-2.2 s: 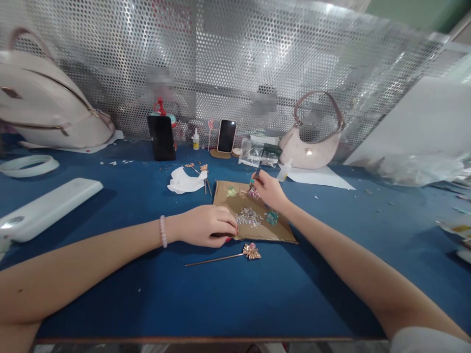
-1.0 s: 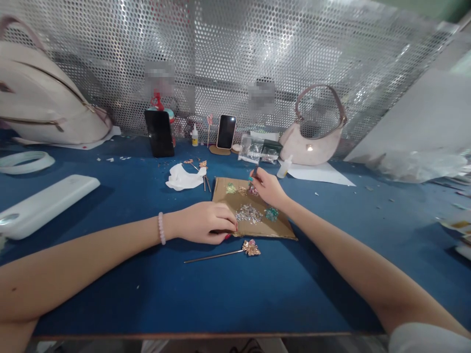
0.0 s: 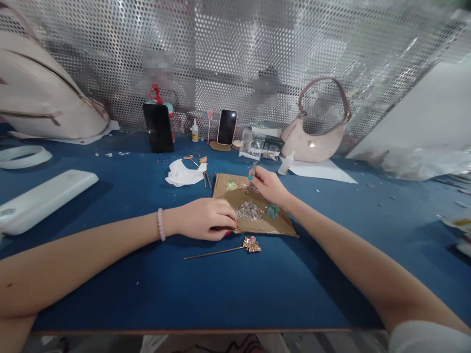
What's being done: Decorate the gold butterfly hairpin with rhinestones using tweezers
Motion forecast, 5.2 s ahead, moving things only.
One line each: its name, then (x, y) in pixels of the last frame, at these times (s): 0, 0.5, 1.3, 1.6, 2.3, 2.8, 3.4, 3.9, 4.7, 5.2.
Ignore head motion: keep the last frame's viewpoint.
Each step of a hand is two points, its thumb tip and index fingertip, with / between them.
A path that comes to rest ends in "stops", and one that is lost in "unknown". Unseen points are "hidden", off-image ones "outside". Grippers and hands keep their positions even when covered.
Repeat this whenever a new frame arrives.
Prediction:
metal tweezers: (254, 171) (253, 171) (252, 171) (251, 173) (250, 174) (251, 174) (243, 184) (244, 187) stops
left hand: (228, 229)/(237, 231) (228, 229)/(237, 231) (228, 229)/(238, 232) (229, 229)/(238, 231) (229, 228)/(238, 231) (228, 230)/(237, 231) (229, 230)/(237, 231) (226, 232)/(234, 230) (221, 207)/(230, 209) (221, 208)/(232, 211)
right hand: (252, 178)/(251, 179) (252, 178)/(251, 179) (250, 178)/(249, 179) (250, 178)/(249, 179) (249, 178)/(248, 179) (248, 179)/(248, 179) (242, 190)/(241, 192) (245, 192)/(244, 193) (241, 197)/(240, 198) (241, 195)/(241, 199)

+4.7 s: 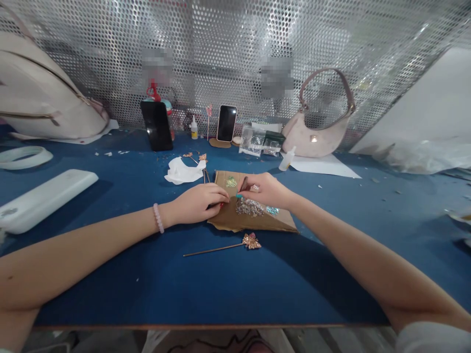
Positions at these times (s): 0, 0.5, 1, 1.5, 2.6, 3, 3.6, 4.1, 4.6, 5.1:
metal tweezers: (242, 186) (242, 185) (243, 184) (256, 167) (245, 181) stops
right hand: (240, 194)/(239, 194) (240, 192)/(240, 196) (241, 190)/(241, 193) (254, 173)/(253, 174) (244, 186)/(245, 189) (243, 187)/(246, 191) (243, 189)/(243, 193) stops

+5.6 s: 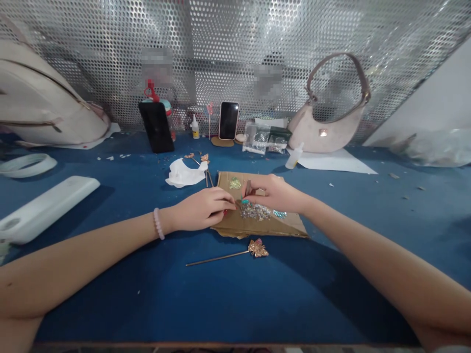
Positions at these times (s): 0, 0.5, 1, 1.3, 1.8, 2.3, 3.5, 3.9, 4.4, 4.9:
metal tweezers: (248, 189) (249, 187) (261, 198) (262, 204) (264, 205) (267, 200) (263, 199) (262, 197) (262, 198) (266, 190)
left hand: (224, 211)/(237, 212) (225, 213)/(235, 215) (228, 217)/(229, 220) (228, 218)/(231, 220) (227, 218)/(230, 221) (227, 221)/(231, 224) (229, 239)/(234, 230) stops
right hand: (246, 198)/(248, 201) (246, 196)/(247, 198) (255, 204)/(254, 206) (256, 213)/(256, 211) (257, 209)/(258, 211) (259, 205)/(259, 207) (255, 204)/(254, 205) (254, 202)/(254, 205) (254, 202)/(254, 206) (262, 193)/(262, 198)

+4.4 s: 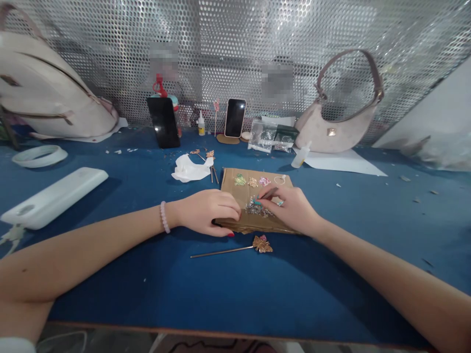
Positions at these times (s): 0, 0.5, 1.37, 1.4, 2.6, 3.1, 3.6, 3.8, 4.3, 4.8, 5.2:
metal tweezers: (267, 194) (272, 187) (277, 175) (278, 175) (275, 194) stops
right hand: (259, 198)/(259, 202) (267, 190)/(268, 194) (271, 179)/(271, 179) (271, 181)/(272, 180) (269, 200)/(269, 203) stops

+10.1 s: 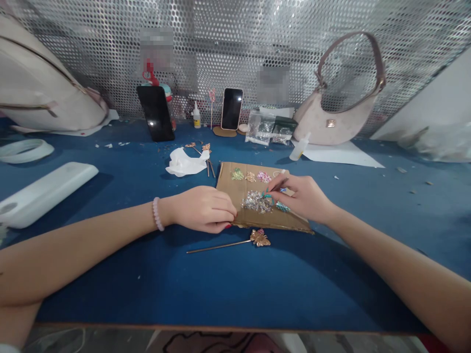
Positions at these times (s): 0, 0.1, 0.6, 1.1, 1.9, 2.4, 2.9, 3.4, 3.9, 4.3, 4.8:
metal tweezers: (275, 187) (276, 186) (278, 173) (283, 169) (280, 182) (278, 186) (278, 186) (275, 189) stops
right hand: (269, 192)/(268, 196) (269, 191)/(269, 195) (276, 174)/(276, 176) (279, 172)/(278, 172) (275, 186)/(275, 190) (271, 193)/(272, 195) (272, 190)/(272, 194) (269, 195)/(269, 198) stops

